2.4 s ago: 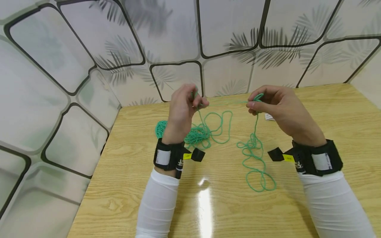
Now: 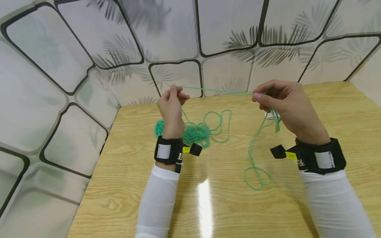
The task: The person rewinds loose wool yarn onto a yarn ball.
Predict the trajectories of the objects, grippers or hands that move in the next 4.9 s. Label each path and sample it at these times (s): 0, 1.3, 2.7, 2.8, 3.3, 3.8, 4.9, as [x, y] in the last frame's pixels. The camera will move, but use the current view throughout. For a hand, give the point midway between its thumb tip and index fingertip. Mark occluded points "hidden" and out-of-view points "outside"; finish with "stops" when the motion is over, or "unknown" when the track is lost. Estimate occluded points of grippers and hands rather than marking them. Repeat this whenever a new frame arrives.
loose green yarn: [199, 134] [196, 134] [190, 133] [190, 133] [198, 134] [192, 134] [201, 136]
left hand: [180, 87] [165, 85] unknown
right hand: [253, 97] [254, 97] [242, 105] [242, 106] [251, 102] [242, 107] [247, 103]

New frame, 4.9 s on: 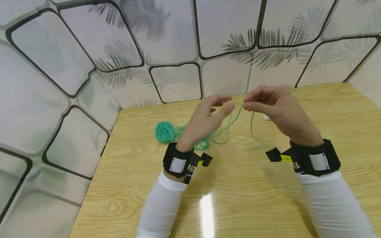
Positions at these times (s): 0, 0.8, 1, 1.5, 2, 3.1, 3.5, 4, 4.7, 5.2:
green yarn ball: [165, 132] [165, 132] [165, 132] [165, 132] [165, 132] [163, 132] [160, 125] [184, 119] [209, 107] [213, 107]
loose green yarn: [199, 138] [195, 135] [194, 135] [196, 134] [190, 135] [191, 137] [191, 137] [191, 137] [204, 143] [207, 145]
left hand: [228, 100] [184, 99] [189, 105] [189, 111] [161, 115] [166, 124] [168, 114] [197, 105] [203, 97] [217, 105]
right hand: [245, 104] [271, 92] [272, 92] [279, 89] [228, 117] [225, 128] [218, 123] [203, 115] [216, 103] [219, 99]

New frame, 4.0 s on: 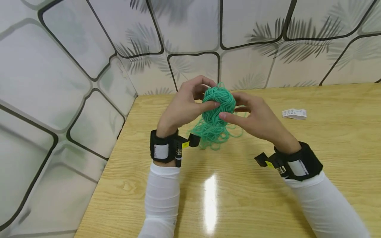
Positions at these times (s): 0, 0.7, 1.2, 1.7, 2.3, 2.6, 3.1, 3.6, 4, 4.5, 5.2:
green yarn ball: [218, 106] [242, 96] [249, 95] [242, 92] [206, 82] [155, 74] [173, 78] [212, 83] [204, 75] [201, 74] [217, 87]
loose green yarn: [213, 132] [223, 136] [227, 137] [237, 150] [226, 135] [225, 136] [226, 135] [229, 134] stops
left hand: [218, 97] [226, 88] [240, 97] [237, 91] [198, 72] [145, 69] [164, 69] [202, 70] [189, 65] [191, 70] [210, 76]
right hand: [222, 107] [238, 96] [242, 91] [236, 93] [232, 108] [254, 96] [283, 76] [293, 71] [297, 83] [286, 79] [260, 96]

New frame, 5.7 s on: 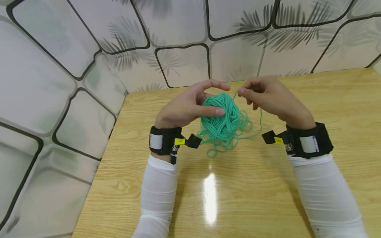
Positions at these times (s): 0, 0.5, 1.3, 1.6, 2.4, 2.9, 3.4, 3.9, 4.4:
green yarn ball: [220, 116] [220, 98] [223, 96] [221, 105] [205, 73] [222, 106] [233, 101] [205, 78] [233, 105]
left hand: [226, 100] [222, 86] [220, 90] [225, 90] [202, 67] [224, 91] [222, 90] [202, 68] [234, 93]
right hand: [240, 94] [243, 88] [242, 88] [247, 84] [231, 110] [255, 82] [242, 85] [229, 111] [239, 101]

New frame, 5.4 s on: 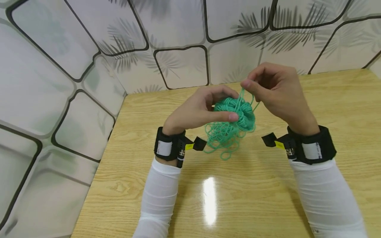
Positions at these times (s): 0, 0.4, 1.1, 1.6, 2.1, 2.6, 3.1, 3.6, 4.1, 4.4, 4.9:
green yarn ball: [235, 115] [229, 85] [222, 81] [215, 79] [217, 77] [232, 99] [232, 72] [230, 90] [232, 76] [221, 76] [238, 93]
left hand: [237, 108] [226, 80] [229, 69] [225, 71] [219, 69] [234, 94] [228, 75] [231, 92] [225, 84] [222, 80] [226, 92]
right hand: [245, 85] [238, 85] [229, 95] [223, 102] [221, 106] [246, 81] [233, 88] [241, 93] [230, 93] [228, 98] [239, 88]

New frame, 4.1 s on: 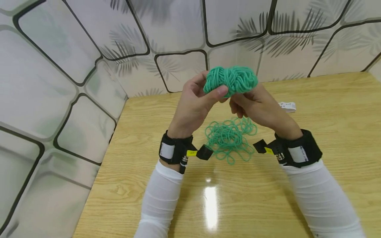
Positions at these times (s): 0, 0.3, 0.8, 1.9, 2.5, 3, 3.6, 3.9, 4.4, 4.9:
green yarn ball: [230, 81] [220, 80] [237, 97] [214, 83] [214, 79] [216, 74] [215, 72] [226, 110] [215, 99] [212, 84]
left hand: [224, 88] [221, 84] [225, 96] [214, 86] [213, 88] [210, 81] [208, 81] [216, 99] [213, 95] [212, 89]
right hand: [229, 97] [227, 102] [238, 92] [232, 101] [230, 98] [229, 101] [227, 104] [234, 93] [232, 97] [228, 102]

